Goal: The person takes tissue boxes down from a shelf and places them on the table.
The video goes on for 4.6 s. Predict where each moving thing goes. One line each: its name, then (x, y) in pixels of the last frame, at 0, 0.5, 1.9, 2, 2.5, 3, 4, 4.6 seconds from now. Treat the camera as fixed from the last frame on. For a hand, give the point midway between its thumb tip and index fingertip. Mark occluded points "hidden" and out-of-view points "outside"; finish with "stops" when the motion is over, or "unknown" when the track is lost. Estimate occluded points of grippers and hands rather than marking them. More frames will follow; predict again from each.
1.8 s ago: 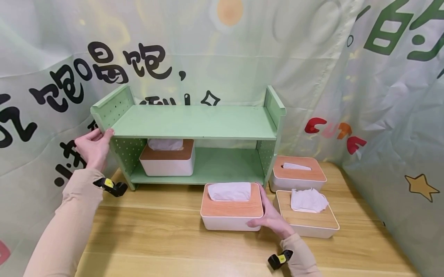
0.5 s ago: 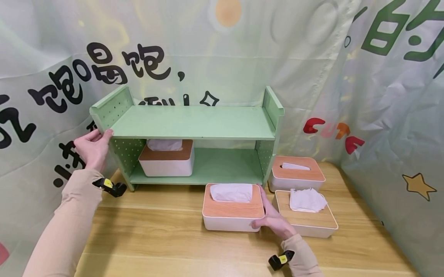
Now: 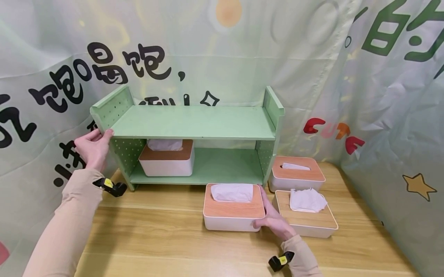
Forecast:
right hand: (260, 205) (260, 205) (262, 194) (263, 193) (265, 190) (263, 188) (251, 179) (230, 166)

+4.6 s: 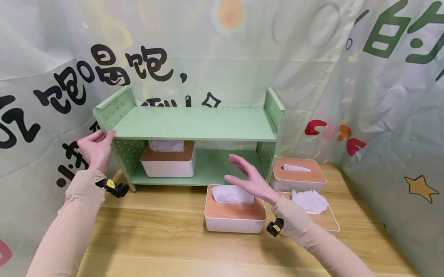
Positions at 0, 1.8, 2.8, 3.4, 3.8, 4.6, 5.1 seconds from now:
right hand: (231, 167) (192, 153) (191, 152) (189, 153) (188, 148) (189, 151) (194, 152)

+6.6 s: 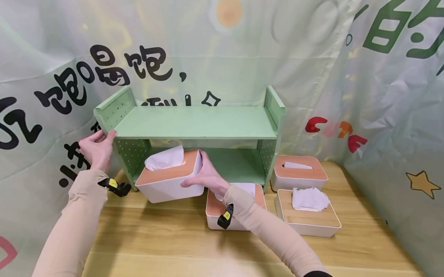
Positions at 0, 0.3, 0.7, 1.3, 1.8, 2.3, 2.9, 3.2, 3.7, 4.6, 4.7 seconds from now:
white tissue box with wooden lid: (171, 176) (170, 178) (167, 183) (164, 190) (162, 194) (162, 197) (161, 201) (161, 202) stops
right hand: (194, 165) (193, 168) (190, 173) (186, 180) (182, 183) (178, 187) (177, 193) (182, 195) (189, 201) (191, 197) (192, 196)

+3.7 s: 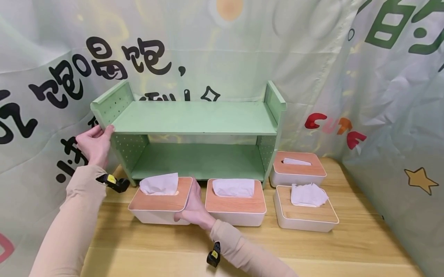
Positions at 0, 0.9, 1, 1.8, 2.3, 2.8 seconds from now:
right hand: (188, 198) (190, 193) (191, 192) stops

